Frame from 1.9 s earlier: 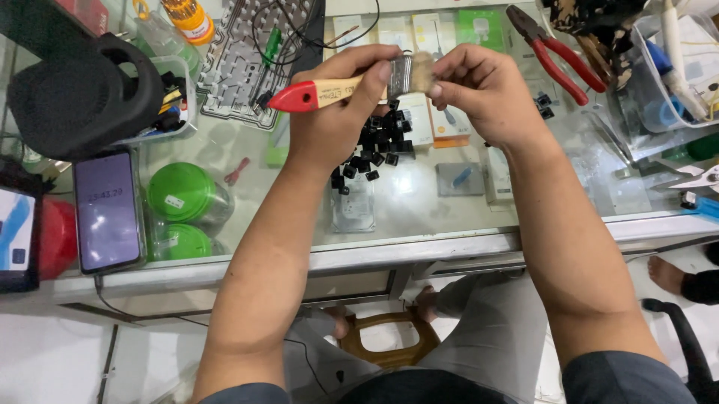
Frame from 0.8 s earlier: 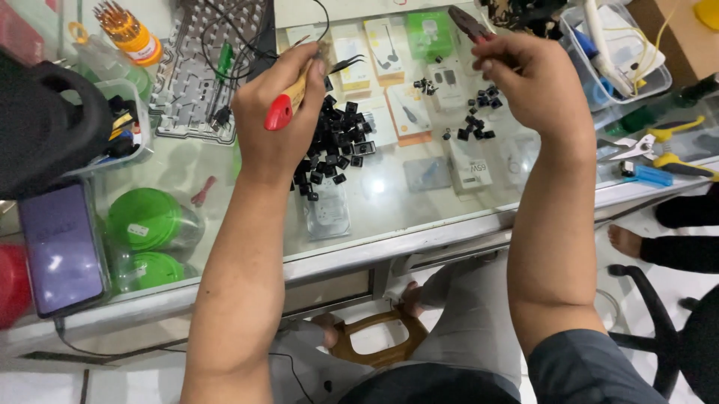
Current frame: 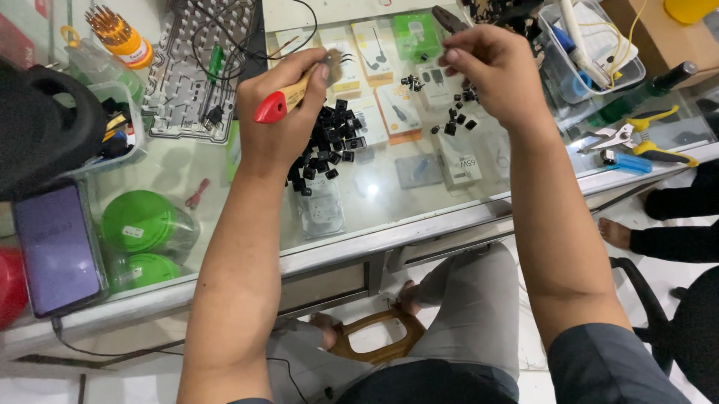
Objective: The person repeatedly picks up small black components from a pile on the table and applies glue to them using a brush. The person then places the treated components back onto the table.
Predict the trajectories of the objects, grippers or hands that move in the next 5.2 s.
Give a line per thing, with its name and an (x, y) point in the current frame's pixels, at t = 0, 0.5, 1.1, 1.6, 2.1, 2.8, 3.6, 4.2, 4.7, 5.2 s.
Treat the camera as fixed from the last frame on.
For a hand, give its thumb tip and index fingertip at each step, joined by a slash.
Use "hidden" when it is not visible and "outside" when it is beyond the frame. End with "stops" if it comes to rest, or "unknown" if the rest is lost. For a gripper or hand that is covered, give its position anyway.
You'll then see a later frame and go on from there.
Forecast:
wooden paintbrush with red handle tip: (295, 90) (305, 89) (307, 88) (296, 88) (304, 90) (303, 83) (301, 86) (304, 87) (280, 78) (285, 80)
small black keycap: (447, 50) (363, 63) (368, 62) (365, 75) (366, 77) (355, 67) (366, 64) (362, 72) hidden hidden
left hand: (322, 70)/(325, 54) (335, 75)/(333, 53) (332, 70)/(333, 57) (325, 68)/(330, 57) (329, 76)/(338, 64) (321, 69)/(324, 54) (326, 66)/(328, 54) (331, 69)/(332, 51) (301, 56)/(298, 43) (306, 56)/(302, 45)
right hand: (449, 54)/(444, 45) (359, 72)/(362, 63) (365, 68)/(368, 59) (360, 87)/(366, 78) (363, 66)/(379, 67) (362, 61)/(375, 54) (366, 73)/(365, 56) (366, 77)/(364, 21) (360, 66)/(344, 53) (469, 85)/(463, 83)

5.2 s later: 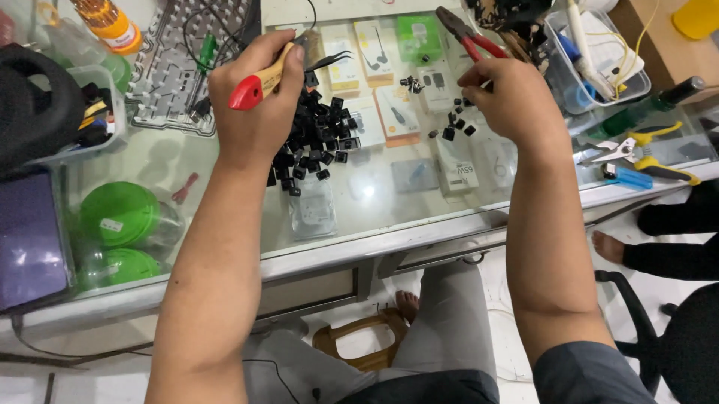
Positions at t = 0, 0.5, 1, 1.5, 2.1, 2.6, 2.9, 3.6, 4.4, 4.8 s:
wooden paintbrush with red handle tip: (273, 74) (272, 78) (296, 87) (304, 91) (318, 96) (320, 98) (330, 103) (309, 96) (283, 75) (280, 84)
small black keycap: (448, 134) (449, 136) (367, 55) (371, 66) (375, 69) (375, 69) (375, 68) (368, 72) hidden hidden
left hand: (296, 49)/(293, 38) (298, 54)/(298, 47) (323, 73)/(329, 54) (337, 77)/(338, 53) (348, 85)/(351, 62) (350, 86)/(353, 63) (357, 97)/(359, 68) (339, 80)/(344, 73) (305, 55)/(306, 42) (303, 56)/(308, 49)
right hand: (469, 91)/(462, 88) (448, 143)/(451, 134) (369, 62)/(361, 45) (376, 78)/(371, 58) (373, 78)/(364, 59) (373, 77)/(365, 57) (375, 75)/(365, 56) (373, 80)/(365, 57) (337, 97)/(337, 85) (497, 39)/(481, 34)

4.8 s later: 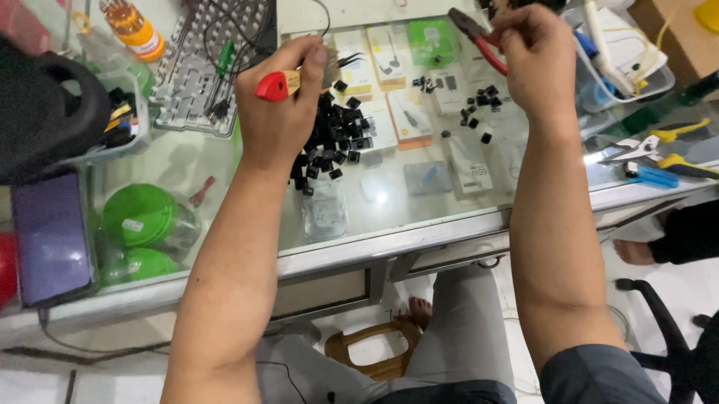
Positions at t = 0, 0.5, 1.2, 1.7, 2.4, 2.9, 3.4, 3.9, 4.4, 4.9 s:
wooden paintbrush with red handle tip: (297, 80) (298, 74) (315, 79) (311, 82) (299, 78) (304, 83) (306, 81) (298, 76) stops
small black keycap: hidden (496, 98) (362, 60) (364, 60) stops
left hand: (319, 51)/(324, 45) (319, 51)/(329, 45) (334, 67)/(338, 47) (340, 70)/(344, 50) (335, 61)/(341, 43) (339, 73)/(345, 57) (333, 67)/(341, 57) (329, 64)/(338, 48) (333, 63)/(342, 48) (331, 64)/(340, 54)
right hand: (512, 34)/(495, 30) (500, 100)/(497, 94) (360, 70)/(364, 44) (367, 63)/(366, 33) (367, 69)/(368, 57) (371, 65)/(368, 49) stops

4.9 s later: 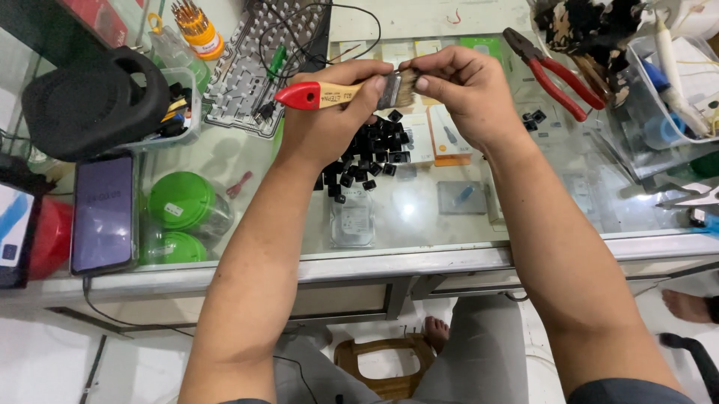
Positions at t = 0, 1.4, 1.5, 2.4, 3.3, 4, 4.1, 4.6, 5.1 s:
wooden paintbrush with red handle tip: (346, 93) (337, 90) (338, 87) (346, 89) (337, 78) (336, 80) (338, 80) (344, 79) (356, 89)
small black keycap: hidden (597, 226) (597, 226) (437, 89) (399, 110) hidden hidden hidden hidden
small black keycap: hidden hidden hidden hidden hidden (539, 113) (541, 111) (425, 49) (421, 79)
left hand: (379, 79)/(389, 69) (371, 63)/(378, 54) (372, 64)/(376, 49) (375, 72)/(378, 53) (368, 63)/(373, 46) (363, 60)/(366, 46) (364, 63)/(368, 49) (374, 69)/(373, 39) (382, 77)/(389, 59)

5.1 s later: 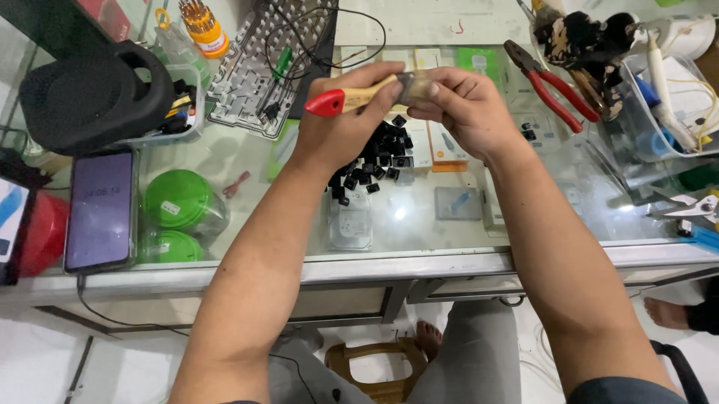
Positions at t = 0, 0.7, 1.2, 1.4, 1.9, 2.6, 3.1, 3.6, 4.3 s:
wooden paintbrush with red handle tip: (367, 95) (362, 96) (372, 101) (369, 105) (373, 103) (375, 97) (362, 90) (339, 75) (349, 79)
left hand: (394, 85)/(401, 67) (392, 81)/(399, 65) (401, 98)/(408, 77) (400, 99)/(407, 82) (401, 99)/(409, 84) (400, 93)/(406, 79) (390, 81)/(394, 64) (363, 60)/(361, 42) (368, 66)/(371, 50)
right hand: (428, 88)/(413, 77) (422, 93)/(417, 81) (425, 92)/(415, 80) (424, 95)/(412, 77) (426, 95)/(413, 77) (426, 95)/(413, 78) (426, 99)/(414, 84) (457, 81)/(444, 52) (528, 137)/(537, 136)

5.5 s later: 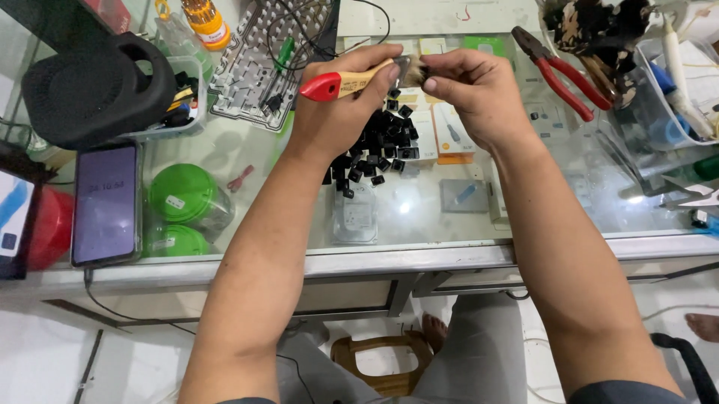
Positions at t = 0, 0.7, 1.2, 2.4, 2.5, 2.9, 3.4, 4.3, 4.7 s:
wooden paintbrush with red handle tip: (361, 80) (351, 79) (353, 76) (357, 77) (335, 62) (340, 67) (359, 83) stops
small black keycap: (424, 73) (427, 72) (427, 71) (424, 75) (407, 91) hidden hidden hidden hidden
small black keycap: hidden hidden hidden hidden hidden hidden (515, 129) (433, 83) (432, 88)
left hand: (395, 72)/(401, 56) (386, 65)/(397, 55) (385, 63)/(396, 55) (384, 66)/(392, 54) (363, 47)/(365, 30) (363, 47)/(365, 31) (389, 68)/(392, 48) (395, 76)/(404, 66) (395, 72)/(408, 68)
right hand: (425, 86)/(426, 61) (423, 84)/(429, 64) (425, 84)/(429, 62) (421, 89)/(421, 68) (412, 100)/(407, 83) (489, 61)/(473, 47) (515, 137)/(516, 132) (439, 85)/(432, 84) (431, 91)/(434, 94)

